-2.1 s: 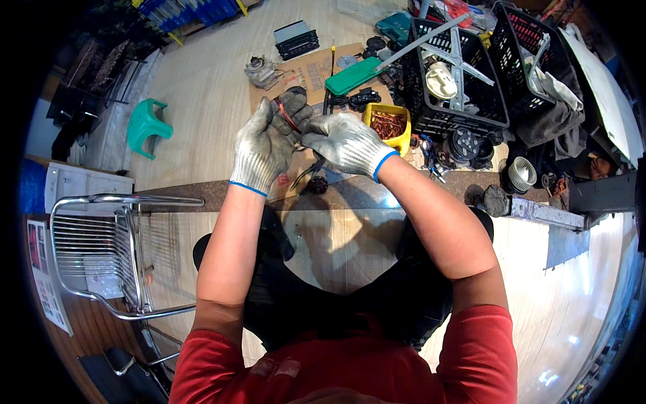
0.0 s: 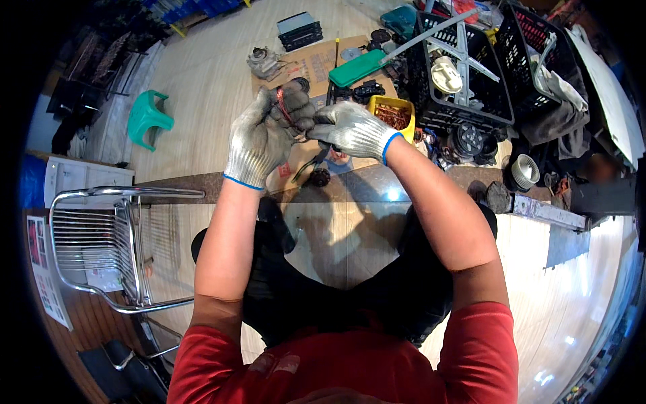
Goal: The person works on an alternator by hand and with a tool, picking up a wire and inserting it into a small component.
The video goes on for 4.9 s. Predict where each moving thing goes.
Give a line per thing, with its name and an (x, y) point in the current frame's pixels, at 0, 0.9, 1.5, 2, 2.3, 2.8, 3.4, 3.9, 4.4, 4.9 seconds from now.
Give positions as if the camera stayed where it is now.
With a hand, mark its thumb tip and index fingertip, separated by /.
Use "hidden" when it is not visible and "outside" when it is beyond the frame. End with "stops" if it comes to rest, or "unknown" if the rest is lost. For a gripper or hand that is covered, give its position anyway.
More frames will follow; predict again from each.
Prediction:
coil of copper wire: (286, 109) (292, 109) (295, 120) (313, 126) (300, 118) (279, 111) (287, 116) (260, 103) (297, 108) (295, 113)
left hand: (257, 91)/(296, 91) (268, 91)/(298, 91) (280, 99)/(310, 109) (307, 114)/(314, 115) (287, 98)/(305, 99) (260, 90)/(286, 89) (254, 82)/(273, 90) (223, 82)/(244, 84) (273, 89)/(291, 98) (259, 81)/(278, 92)
right hand: (324, 138)/(311, 133) (311, 128)/(317, 128) (334, 142)/(328, 136) (326, 116)/(336, 114) (320, 122)/(326, 119) (317, 140)/(313, 135) (338, 140)/(339, 124) (359, 119)/(361, 110) (332, 104)/(329, 89) (314, 140)/(309, 133)

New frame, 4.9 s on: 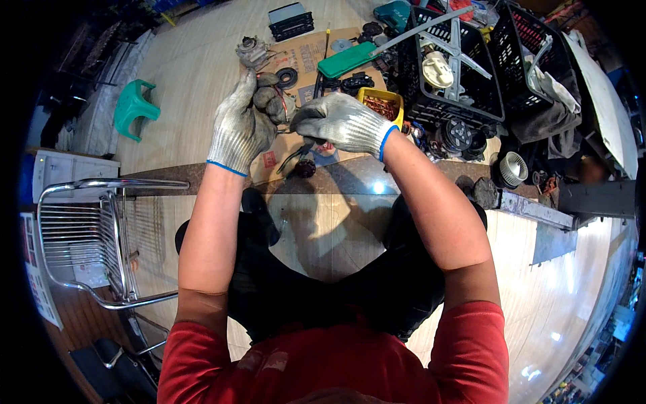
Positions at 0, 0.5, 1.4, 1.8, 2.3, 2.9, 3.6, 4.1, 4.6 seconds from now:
coil of copper wire: (282, 102) (309, 122) (298, 100) (300, 101) (299, 94) (302, 95) (310, 93) (311, 112) (314, 124)
left hand: (246, 69)/(265, 80) (300, 109)/(303, 116) (293, 102)/(306, 107) (295, 100)/(300, 105) (294, 96)/(277, 69) (299, 106)/(291, 82) (308, 107)/(305, 104) (311, 121)/(313, 131) (311, 122)/(313, 132)
right hand: (300, 130)/(296, 123) (322, 105)/(331, 106) (313, 98)/(302, 86) (312, 100)/(300, 91) (308, 94)/(305, 82) (313, 89)/(315, 83) (319, 90)/(317, 89) (313, 108)/(299, 97) (310, 105)/(302, 103)

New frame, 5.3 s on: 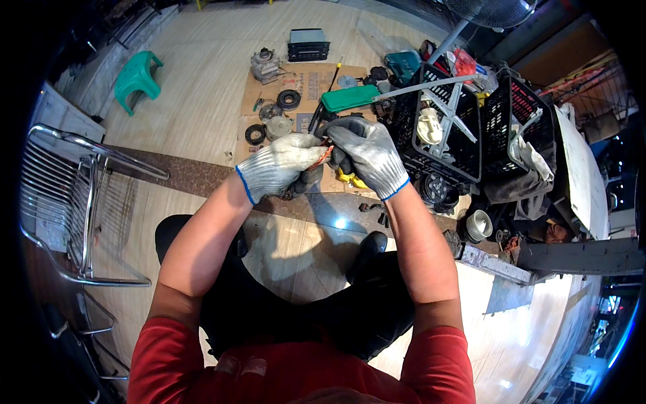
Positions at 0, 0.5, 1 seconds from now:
left hand: (327, 147)/(323, 158) (328, 150)/(324, 160) (318, 131)/(326, 143)

